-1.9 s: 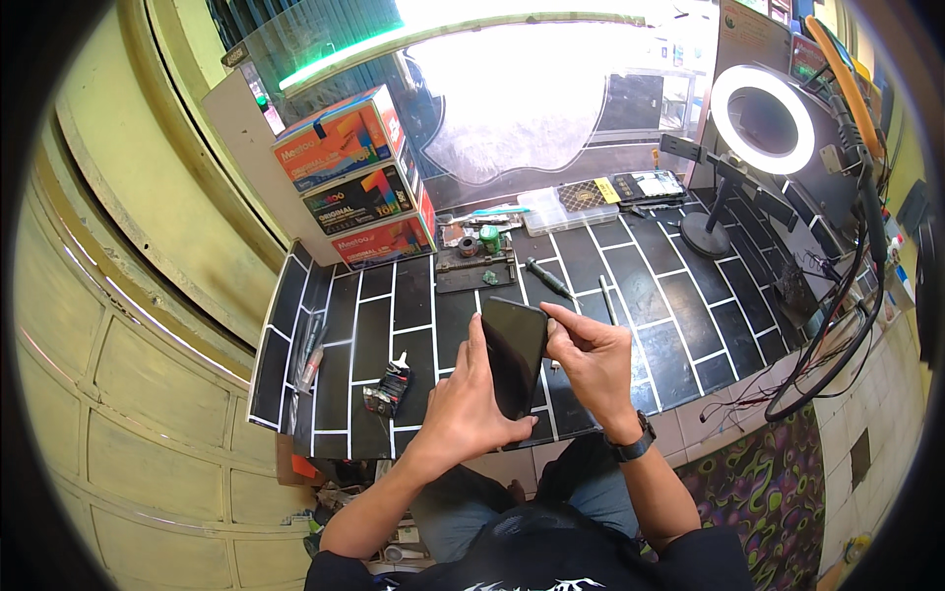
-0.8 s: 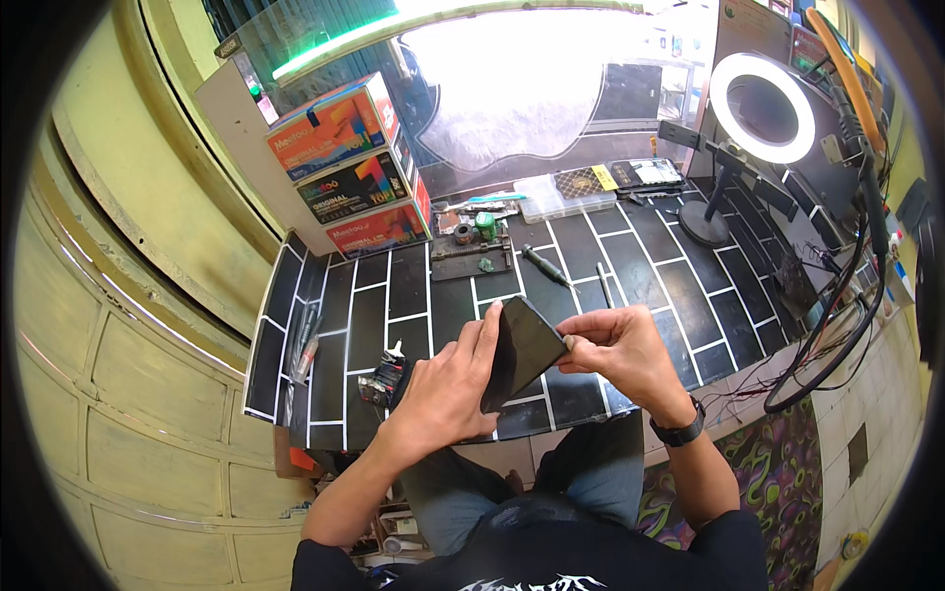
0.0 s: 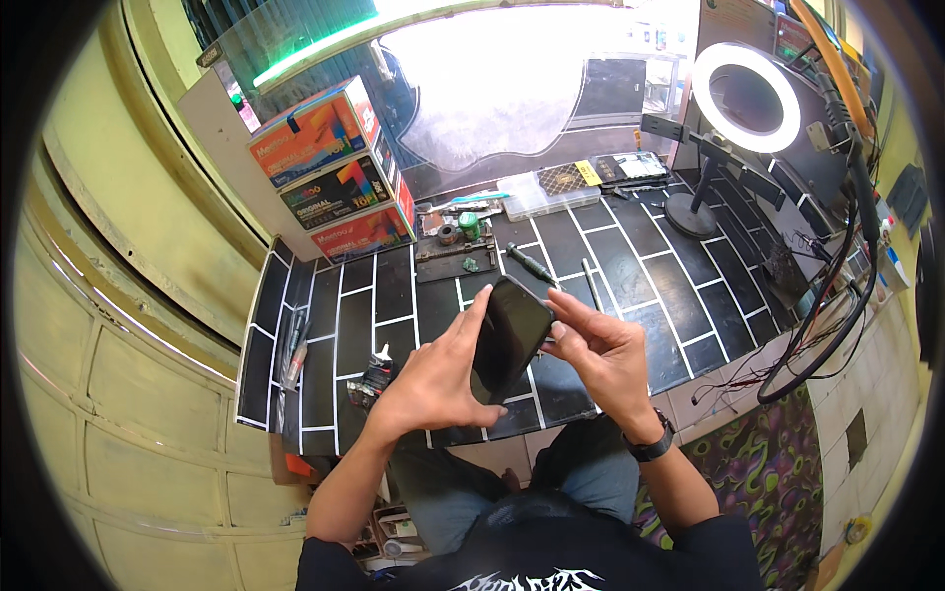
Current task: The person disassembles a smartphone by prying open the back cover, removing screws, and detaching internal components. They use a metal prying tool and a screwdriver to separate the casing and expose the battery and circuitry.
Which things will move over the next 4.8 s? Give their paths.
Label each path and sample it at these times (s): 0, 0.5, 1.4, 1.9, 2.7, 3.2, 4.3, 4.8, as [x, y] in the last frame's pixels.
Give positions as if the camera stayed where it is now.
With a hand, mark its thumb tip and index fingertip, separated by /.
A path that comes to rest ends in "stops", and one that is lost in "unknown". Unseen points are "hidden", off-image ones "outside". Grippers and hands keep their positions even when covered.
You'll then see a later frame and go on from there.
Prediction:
black smartphone: [511, 335] [507, 348] [514, 350] [515, 358] [518, 358] [508, 374] [511, 357] [504, 357]
left hand: [498, 409]/[480, 282] [517, 420]/[468, 301] [487, 422]/[484, 298] [466, 419]/[498, 306] [461, 386]/[510, 311] [474, 380]/[526, 331] [474, 392]/[512, 307] [522, 414]/[490, 309]
right hand: [555, 329]/[547, 294] [544, 334]/[539, 291] [565, 340]/[548, 331] [559, 353]/[546, 350] [556, 335]/[544, 320] [564, 349]/[549, 341] [556, 320]/[533, 301] [495, 359]/[493, 292]

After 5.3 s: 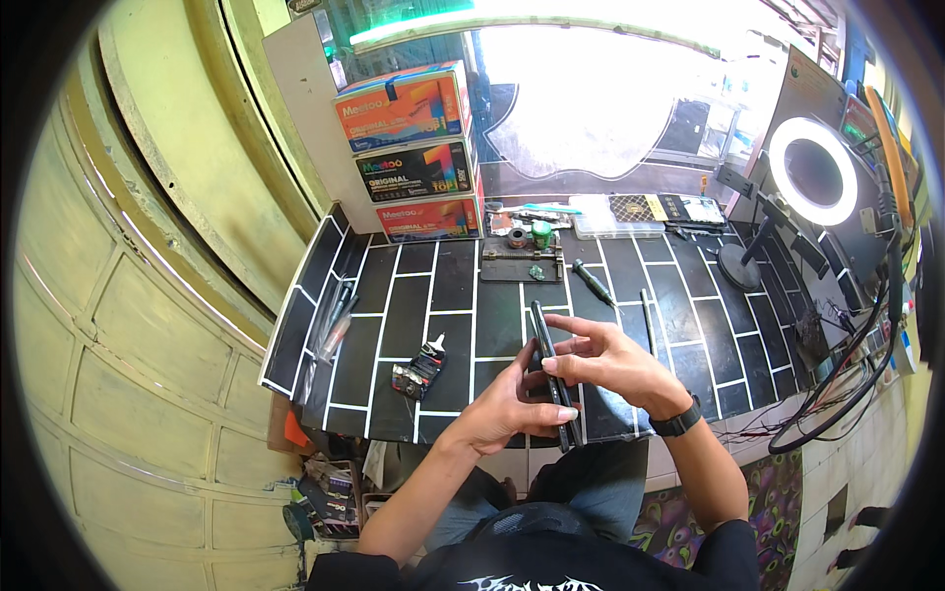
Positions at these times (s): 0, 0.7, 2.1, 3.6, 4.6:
black smartphone: [555, 372] [544, 352] [557, 346] [546, 342] [534, 344]
metal prying tool: [648, 324] [648, 324] [648, 324] [648, 324] [665, 303]
left hand: [567, 415]/[555, 340] [580, 408]/[501, 309] [553, 408]/[528, 292] [581, 390]/[524, 294] [577, 372]/[500, 306]
right hand: [548, 363]/[544, 322] [580, 324]/[569, 291] [598, 308]/[582, 304] [573, 331]/[568, 282] [654, 318]/[652, 321]

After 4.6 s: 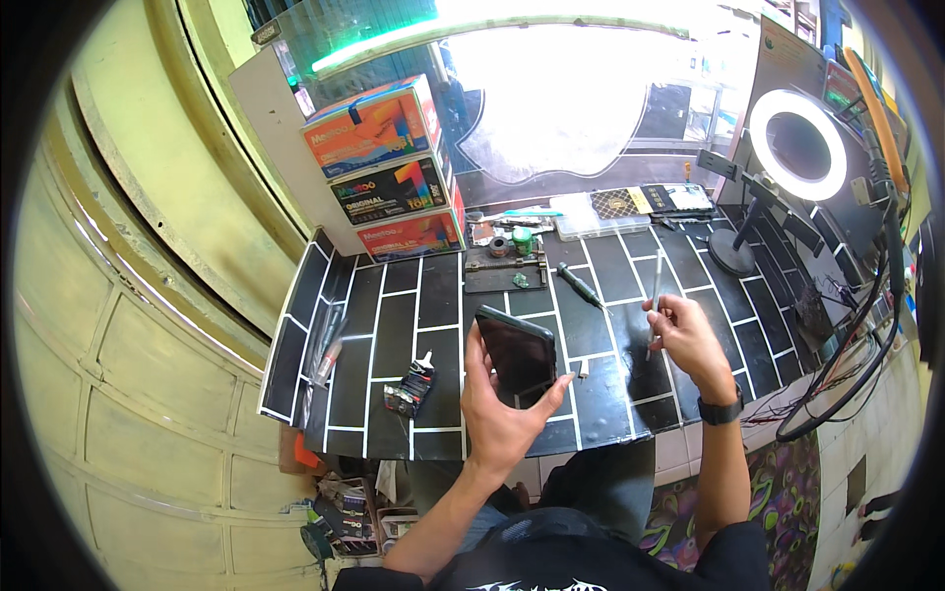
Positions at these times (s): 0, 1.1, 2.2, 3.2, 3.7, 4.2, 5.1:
black smartphone: [518, 355] [533, 361] [539, 349] [522, 348] [522, 349] [518, 347] [543, 347]
metal prying tool: [656, 297] [670, 350] [588, 442] [661, 315] [611, 360] [606, 382] [621, 399]
left hand: [565, 380]/[481, 319] [581, 381]/[487, 329] [584, 360]/[493, 313] [573, 354]/[481, 310] [565, 349]/[501, 306] [566, 354]/[479, 308] [583, 355]/[493, 313]
right hand: [645, 315]/[644, 317] [599, 358]/[596, 334] [585, 371]/[570, 351] [604, 324]/[601, 301] [558, 345]/[560, 315] [558, 342]/[560, 321] [590, 353]/[583, 334]

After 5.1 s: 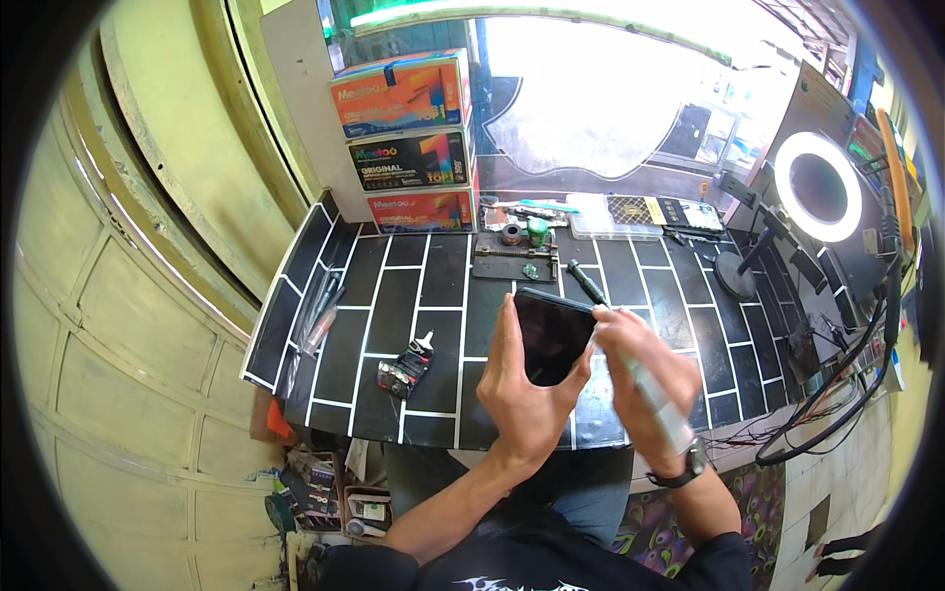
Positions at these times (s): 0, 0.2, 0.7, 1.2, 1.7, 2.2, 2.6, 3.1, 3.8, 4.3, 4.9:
black smartphone: [552, 337] [552, 332] [550, 329] [556, 331] [557, 333] [546, 339] [534, 342] [538, 343] [544, 364] [526, 372] [522, 376]
dark blue phone back cover: hidden hidden hidden hidden hidden hidden hidden [547, 347] [581, 345] [682, 306] [688, 322]
metal prying tool: [653, 393] [683, 277] [665, 365] [677, 262] [667, 364] [701, 292] [655, 303] [656, 317] stops
left hand: [590, 350]/[506, 296] [593, 349]/[508, 290] [592, 345]/[509, 287] [591, 346]/[511, 286] [596, 349]/[516, 290] [589, 354]/[508, 287] [568, 360]/[502, 292] [564, 366]/[511, 290] [542, 372]/[516, 297] [508, 377]/[496, 300] [518, 392]/[485, 310]
right hand: [603, 348]/[600, 327] [612, 311]/[608, 298] [609, 340]/[602, 316] [611, 304]/[608, 290] [609, 340]/[607, 317] [648, 298]/[635, 299] [642, 327]/[672, 340] [573, 402]/[567, 336] [591, 383]/[582, 325] [669, 332]/[700, 302] [543, 438]/[547, 373]

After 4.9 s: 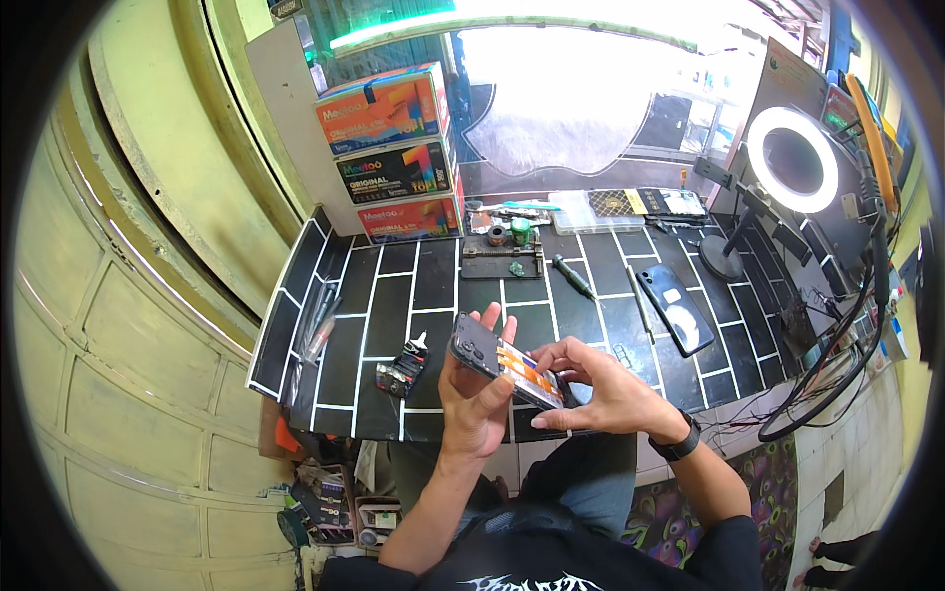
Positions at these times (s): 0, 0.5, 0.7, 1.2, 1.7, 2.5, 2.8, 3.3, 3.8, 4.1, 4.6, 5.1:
black smartphone: [511, 368] [532, 402] [534, 384] stops
black glue tube: [402, 368] [402, 368] [402, 368] [412, 359] [453, 386] [506, 441] [505, 438] [504, 436] [516, 435] [508, 409] [436, 325] [427, 338]
small white glue cap: [572, 351] [572, 351] [572, 351] [575, 335] [537, 359] [562, 410] [557, 414] [535, 420] [549, 427] [532, 399] [457, 313] [456, 311]
dark green screwdriver: [573, 278] [573, 278] [573, 278] [573, 278] [573, 278] [573, 278] [573, 278] [573, 278] [573, 278] [573, 278] [572, 273] [609, 304]
left hand: [510, 384]/[476, 311] [519, 437]/[489, 371] [521, 425]/[491, 358] [444, 362]/[410, 334] [482, 392]/[454, 363] [535, 454]/[513, 418] [531, 449]/[508, 417] [529, 448]/[511, 415] [538, 451]/[526, 412] [527, 426]/[513, 388] [452, 333]/[436, 313] [522, 422]/[511, 366]
right hand: [539, 429]/[540, 368] [565, 436]/[560, 382] [564, 423]/[557, 364] [599, 339]/[578, 326] [550, 361]/[556, 351] [562, 414]/[566, 396] [556, 416]/[561, 403] [542, 432]/[544, 417] [547, 423]/[562, 421] [529, 399]/[556, 408] [575, 285]/[587, 261] [598, 312]/[602, 292]

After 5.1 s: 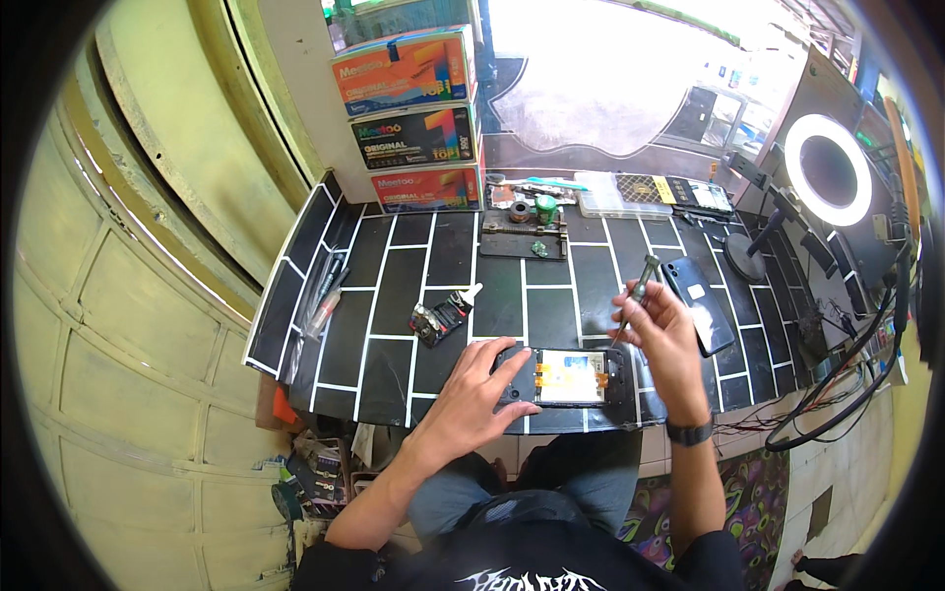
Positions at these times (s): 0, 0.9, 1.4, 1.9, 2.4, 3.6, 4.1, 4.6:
dark green screwdriver: [636, 294] [574, 299] [557, 314] [560, 310] [556, 308] [558, 308] [615, 294] [614, 291]
right hand: [623, 301]/[628, 281] [558, 320]/[583, 262] [554, 324]/[555, 283] [562, 314]/[558, 289] [559, 306]/[540, 285] [560, 309]/[554, 274] [623, 289]/[631, 254] [624, 284]/[631, 250]

